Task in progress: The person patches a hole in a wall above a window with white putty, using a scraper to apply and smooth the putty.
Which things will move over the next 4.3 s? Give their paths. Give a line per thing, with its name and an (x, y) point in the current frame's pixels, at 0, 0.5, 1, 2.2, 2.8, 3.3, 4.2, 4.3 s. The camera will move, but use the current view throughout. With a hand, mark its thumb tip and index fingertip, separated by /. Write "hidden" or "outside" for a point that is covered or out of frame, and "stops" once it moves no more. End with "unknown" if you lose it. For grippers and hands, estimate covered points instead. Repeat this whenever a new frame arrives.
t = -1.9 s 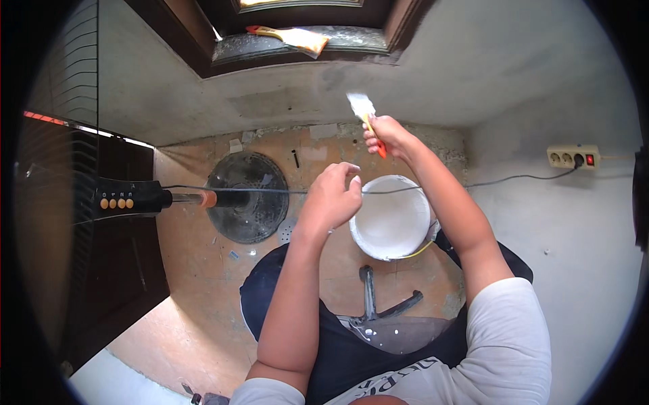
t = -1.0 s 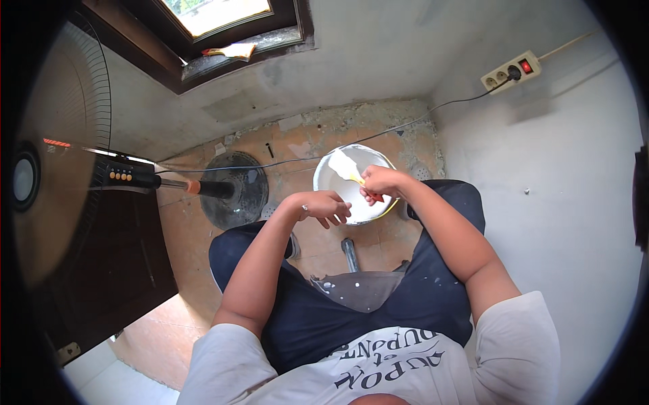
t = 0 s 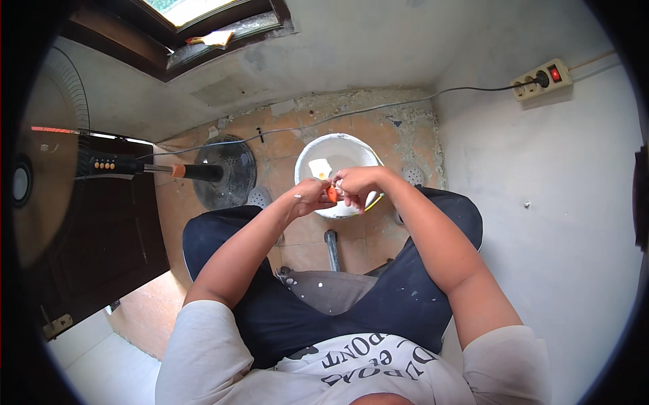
paint-covered brush with yellow and red handle: (324, 177) (326, 172) (333, 177) (323, 182) (312, 199) stops
left hand: (329, 180)/(336, 186) (317, 186)/(315, 190) (325, 186)/(324, 184) (316, 196)/(308, 194) (308, 214)/(301, 214) (311, 214)/(304, 215) stops
right hand: (345, 191)/(336, 193) (380, 168)/(379, 176) (373, 166)/(380, 177) (386, 160)/(390, 170) (391, 165)/(394, 173) (385, 164)/(394, 174) (389, 167)/(388, 176) (389, 166)/(388, 175)

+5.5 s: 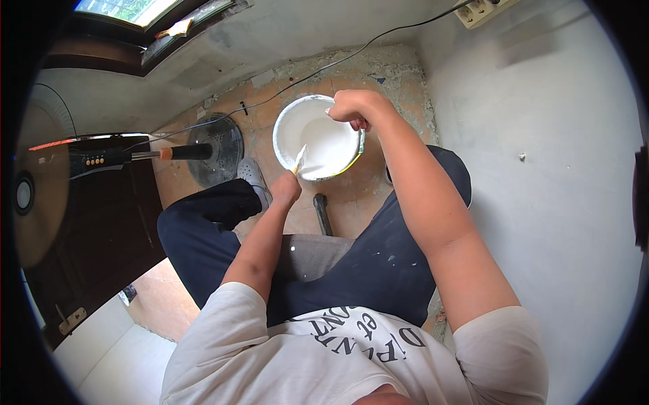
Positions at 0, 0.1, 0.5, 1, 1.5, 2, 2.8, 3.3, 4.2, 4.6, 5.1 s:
paint-covered brush with yellow and red handle: (298, 163) (299, 160) (296, 162) (299, 164) (297, 161) (298, 161) (299, 161) (298, 161) (284, 148) (291, 147) (279, 145)
paint-spattered gray swivel chair: (310, 256) (310, 256) (310, 256) (310, 256) (310, 256) (310, 256) (310, 256) (310, 256) (310, 256) (310, 256) (296, 256)
left hand: (295, 179)/(290, 179) (295, 178)/(291, 179) (294, 177)/(288, 179) (295, 183)/(291, 179) (293, 182)/(290, 180) (293, 182)/(290, 180) (293, 178)/(289, 178) (294, 177)/(289, 179) (282, 165)/(285, 173) (289, 163)/(291, 172) (271, 163)/(273, 170)
right hand: (348, 115)/(350, 124) (348, 115)/(351, 124) (348, 116)/(350, 124) (338, 114)/(354, 123) (349, 115)/(350, 124) (349, 116)/(350, 123) (349, 116)/(348, 123) (349, 115)/(348, 123) (351, 143)/(359, 147) (328, 253)/(338, 232) (292, 254)/(299, 235)

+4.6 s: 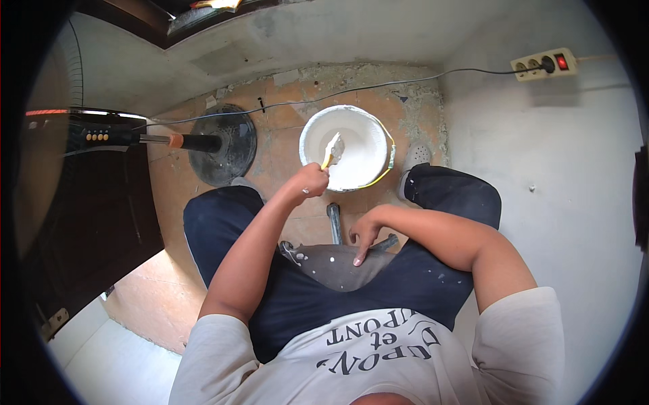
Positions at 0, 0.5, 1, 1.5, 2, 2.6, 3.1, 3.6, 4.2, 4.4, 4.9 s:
paint-covered brush with yellow and red handle: (330, 155) (321, 151) (292, 129) (290, 149) (318, 143) (332, 126) (260, 56) (272, 51) (277, 52) (280, 44) (285, 54)
paint-spattered gray swivel chair: (340, 266) (329, 267) (312, 238) stops
left hand: (327, 171)/(326, 180) (312, 169)/(310, 176) (288, 145)/(289, 152) (297, 162)/(299, 167) (320, 165)/(328, 179) (253, 113)/(255, 110) (232, 96)/(240, 89) (240, 89)/(249, 83) (241, 84)/(250, 79) stops
right hand: (360, 264)/(362, 244) (326, 265)/(327, 245) (300, 234)/(303, 215) (306, 152)/(301, 173) (316, 153)/(312, 163) (335, 138)/(328, 146) (263, 66)/(259, 77) (271, 62)/(269, 67) (276, 64)/(274, 67) (281, 56)/(278, 63) (280, 69)/(283, 70)

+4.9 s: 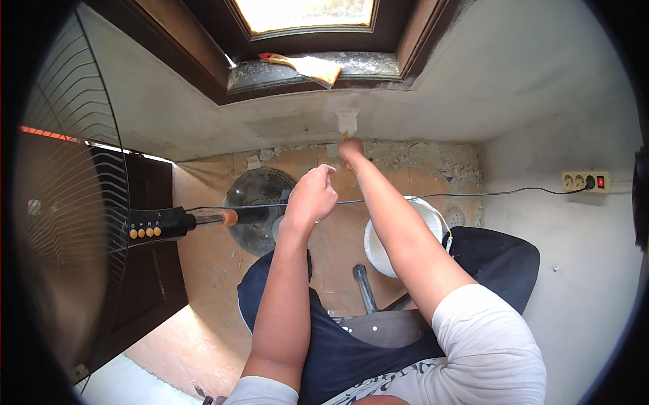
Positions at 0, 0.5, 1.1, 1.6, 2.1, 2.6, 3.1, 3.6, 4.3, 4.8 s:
paint-covered brush with yellow and red handle: (347, 128) (346, 148) (355, 121) (329, 127) (328, 141) (330, 133) (352, 120) (342, 142) (329, 119) (331, 144)
left hand: (324, 179)/(329, 172) (329, 178)/(332, 173) (323, 177)/(327, 169) (315, 181)/(319, 173) (311, 186)/(316, 175) (311, 185)/(316, 173) (317, 188)/(323, 176) stops
right hand: (342, 145)/(343, 145) (342, 159)/(342, 163) (358, 133)/(355, 141) (329, 144)/(328, 148) (316, 158)/(316, 161) (327, 144)/(322, 150) (348, 136)/(347, 140) (339, 151)/(338, 158) (324, 137)/(325, 139) (322, 162)/(324, 164)

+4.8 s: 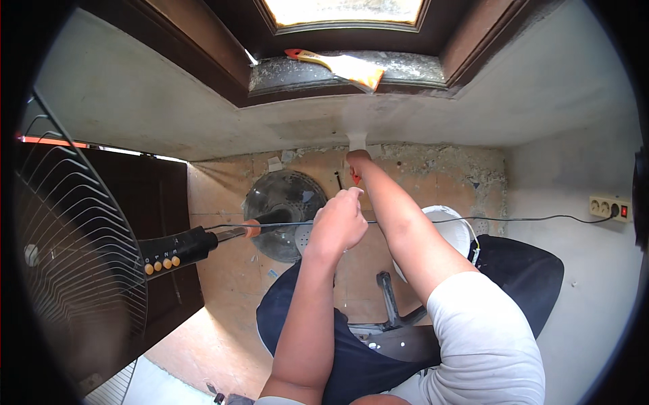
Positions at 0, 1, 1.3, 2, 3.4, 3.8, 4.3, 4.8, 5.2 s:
paint-covered brush with yellow and red handle: (357, 146) (380, 125) (375, 140) (377, 143) (368, 170) (382, 149) (396, 129) (370, 139) (362, 151)
left hand: (353, 207)/(355, 192) (354, 211)/(360, 191) (354, 206)/(359, 194) (361, 209)/(365, 192) (368, 219)/(371, 200) (363, 213)/(367, 196) (358, 209)/(366, 190) (359, 215)/(364, 197) (363, 218)/(367, 201)
right hand: (348, 165)/(349, 166) (373, 136)/(368, 140) (369, 157)/(367, 159) (374, 153)/(372, 156) (363, 169)/(365, 172) (380, 152)/(378, 156) (394, 144)/(393, 147) (365, 154)/(363, 158) (357, 170)/(360, 172)

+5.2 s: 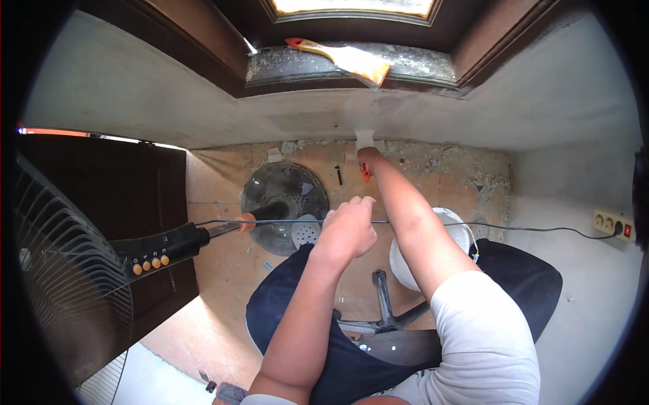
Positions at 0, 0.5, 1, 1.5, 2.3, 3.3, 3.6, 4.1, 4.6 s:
paint-covered brush with yellow and red handle: (365, 146) (363, 138) (388, 127) (379, 133) (385, 125) (379, 134) (384, 152) (410, 130) (392, 121)
right hand: (358, 165)/(362, 168) (349, 149)/(348, 154) (385, 144)/(382, 150) (376, 144)/(376, 149) (384, 130)/(384, 133) (375, 150)/(378, 147) (381, 165)/(382, 165) (410, 142)/(408, 147) (387, 138)/(386, 141)

